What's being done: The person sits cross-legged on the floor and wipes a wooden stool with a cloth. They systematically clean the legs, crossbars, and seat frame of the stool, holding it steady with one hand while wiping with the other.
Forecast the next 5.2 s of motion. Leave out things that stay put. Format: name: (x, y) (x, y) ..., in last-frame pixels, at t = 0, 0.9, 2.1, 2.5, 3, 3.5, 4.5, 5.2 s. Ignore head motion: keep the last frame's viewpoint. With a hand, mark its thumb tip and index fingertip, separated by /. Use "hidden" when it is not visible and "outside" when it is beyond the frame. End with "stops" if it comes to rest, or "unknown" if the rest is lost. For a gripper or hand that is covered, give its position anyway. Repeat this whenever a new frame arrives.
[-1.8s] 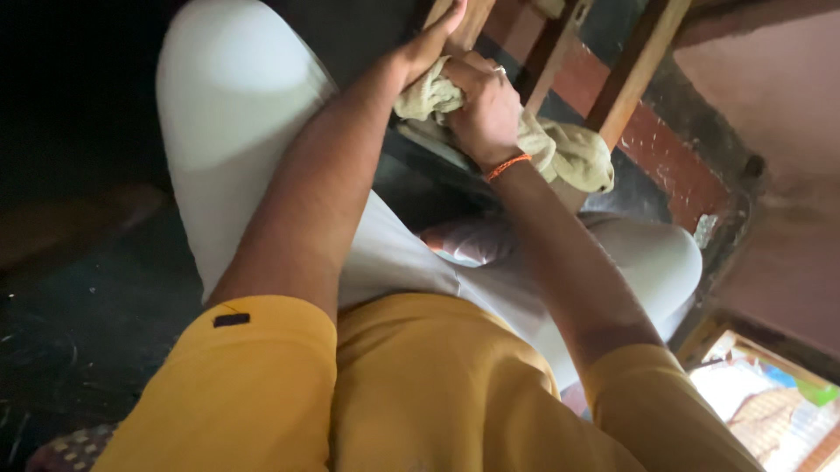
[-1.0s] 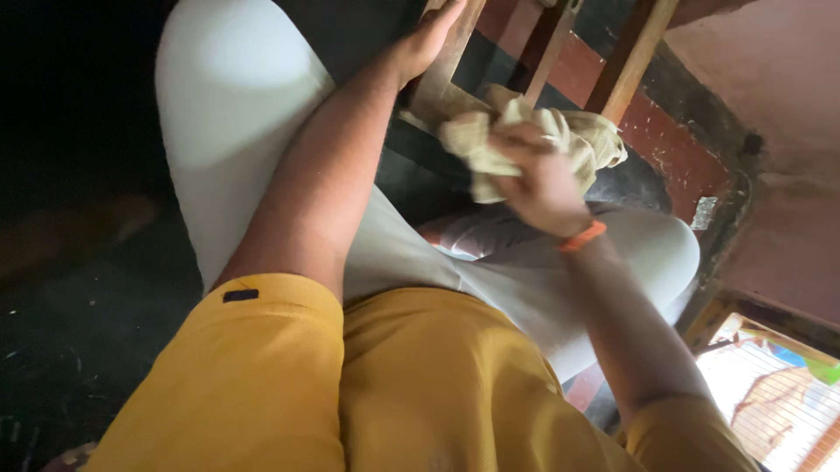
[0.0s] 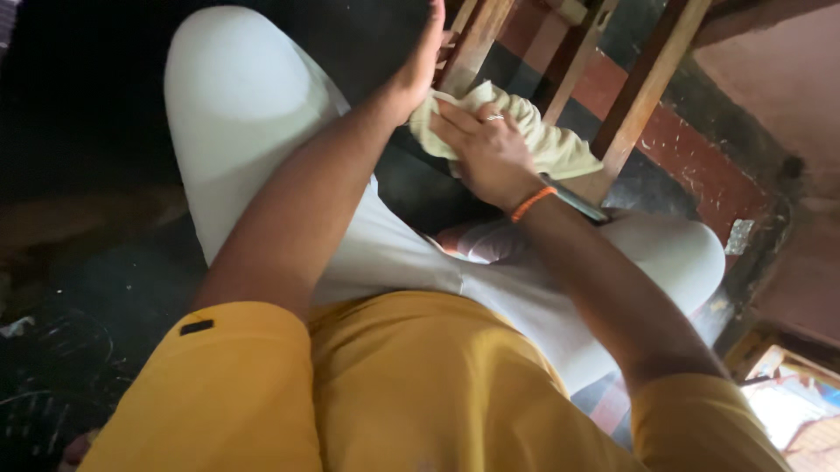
pale yellow cloth: (518, 128) (709, 199) (518, 141) (501, 140) (484, 120) (579, 166) (564, 157) (591, 151)
wooden stool: (558, 79) (606, 119) (561, 85) (564, 92) (563, 93) (558, 91) (541, 78) (545, 77)
left hand: (431, 7)/(468, 31) (592, 80)/(581, 72) (493, 20)/(484, 9) (454, 52)/(464, 44) (453, 47)/(456, 46) (486, 89)/(502, 65) (533, 132)/(494, 108) (471, 105)/outside
right hand: (463, 167)/(431, 118) outside (506, 176)/(513, 139) (501, 169)/(514, 136) (476, 137)/(495, 104) (583, 157)/(582, 161) (547, 137)/(570, 125) (515, 101)/(529, 114)

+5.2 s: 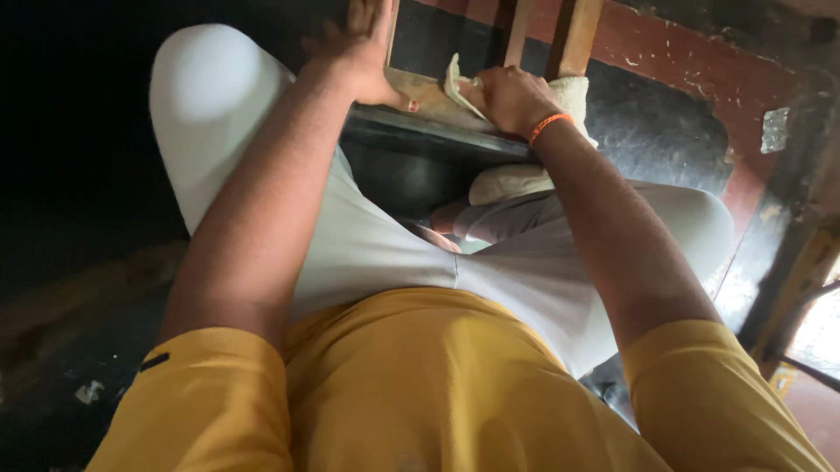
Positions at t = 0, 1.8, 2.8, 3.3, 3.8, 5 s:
pale yellow cloth: (551, 118) (514, 124) (489, 127) (475, 135) stops
wooden stool: (479, 59) (472, 65) (462, 50) (458, 52) (469, 49) (481, 37)
left hand: (414, 106)/outside (393, 5)/(389, 7) (389, 5)/(388, 22) (391, 11)/(393, 23) (397, 7)/(395, 11) outside
right hand: (459, 89)/(481, 96) (520, 90)/(513, 84) (395, 122)/(395, 104) (382, 119)/(368, 112) (387, 124)/(378, 121) (374, 111)/(368, 108)

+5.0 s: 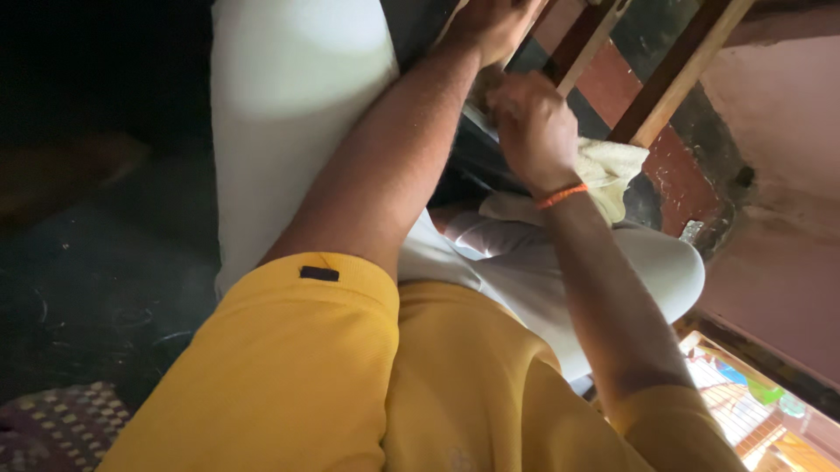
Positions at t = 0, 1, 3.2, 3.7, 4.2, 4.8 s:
pale yellow cloth: (598, 173) (619, 175) (616, 169) (603, 166) (592, 173) (640, 162)
wooden stool: (584, 76) (582, 75) hidden hidden hidden (569, 93)
right hand: (500, 105)/(495, 100) (520, 116)/(518, 104) (528, 91)/(553, 51) (476, 151)/(495, 86) (559, 226)/(589, 179) (633, 184)/(643, 157)

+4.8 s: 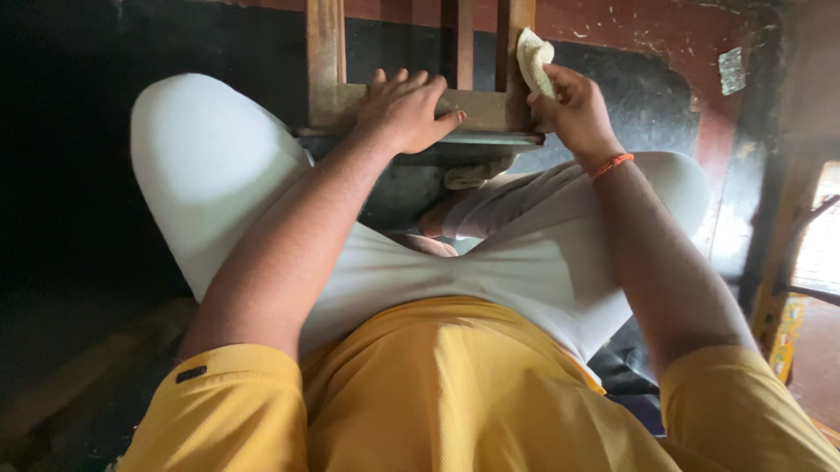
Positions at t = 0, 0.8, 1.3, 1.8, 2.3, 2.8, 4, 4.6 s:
pale yellow cloth: (534, 68) (578, 66) (437, 89) (410, 81) (492, 64) (480, 18) (430, 44) (425, 4)
wooden stool: (427, 66) (367, 74) (452, 43) (448, 32) (438, 40) (426, 35) (423, 37) (425, 55)
left hand: (461, 120)/(440, 84) (446, 60)/(445, 35) (364, 86)/(345, 52) (364, 54)/(339, 14) (461, 132)/(468, 78) (494, 95)/(463, 94) (385, 42)/outside outside
right hand: (540, 92)/(536, 61) (763, 45)/outside (492, 115)/(503, 81) (447, 126)/(463, 82) (523, 48)/outside (507, 5)/outside (489, 76)/(537, 28) outside

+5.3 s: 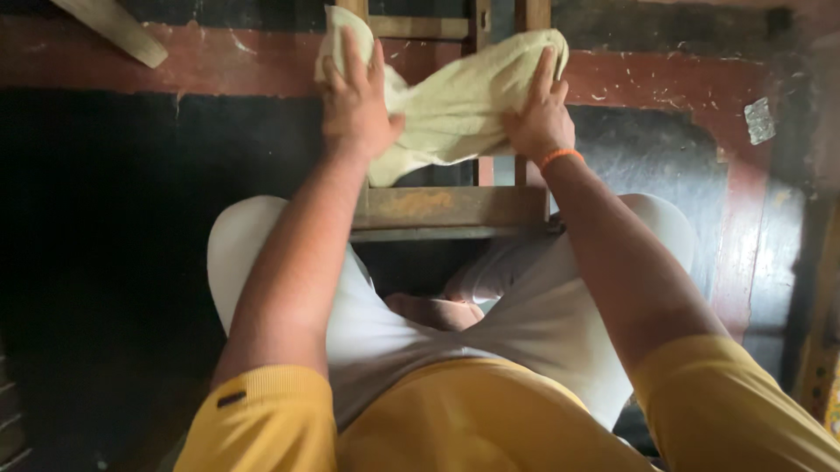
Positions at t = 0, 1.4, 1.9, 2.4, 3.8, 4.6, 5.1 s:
pale yellow cloth: (446, 105) (451, 44) (455, 86) (470, 88) (406, 123) (405, 112) (400, 102)
wooden stool: (446, 111) (453, 94) (458, 69) (473, 40) (460, 79) (435, 85) (448, 100)
left hand: (397, 118)/(364, 37) (377, 1)/outside (375, 81)/(363, 31) (418, 133)/(422, 95) (386, 103)/(362, 96) (338, 66)/(337, 74) (332, 64)/(354, 85)
right hand: (506, 121)/(555, 53) (506, 78)/(568, 27) (517, 86)/(564, 23) (541, 72)/(533, 66) (425, 147)/(417, 144) (407, 110)/(395, 95) (367, 128)/(369, 114)

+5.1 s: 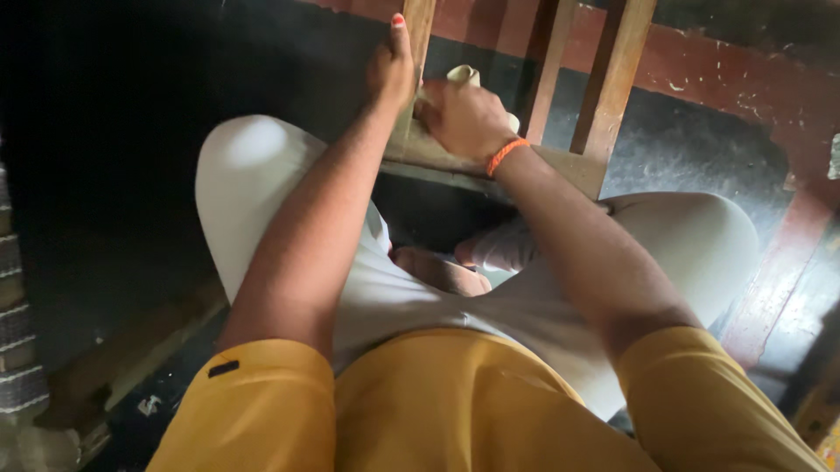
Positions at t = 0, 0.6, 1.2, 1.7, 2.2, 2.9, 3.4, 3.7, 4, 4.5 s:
pale yellow cloth: (463, 85) (445, 106) (552, 129) (675, 154) (776, 233) (539, 106) (534, 121) (527, 131) (545, 107) (546, 138)
wooden stool: (505, 92) (495, 97) (540, 96) (514, 98) (500, 109) (480, 104) (478, 109) (485, 112) (487, 112) (498, 102)
left hand: (398, 22)/(411, 49) (398, 37)/(385, 44) (467, 39)/(436, 25) (579, 161)/(554, 131) (556, 184)/(538, 146) (550, 192)/(536, 165) (551, 196)/(542, 166) (556, 199)/(543, 154) (538, 176)/(548, 155) (557, 196)/(543, 187)
right hand: (422, 104)/(427, 90) (426, 132)/(429, 118) (480, 129)/(484, 132) (809, 148)/(766, 154) (715, 178)/(701, 176) (567, 116)/(574, 105) (579, 73)/(584, 79) (580, 109)/(588, 116) (601, 35)/(606, 41) (597, 90)/(622, 68)

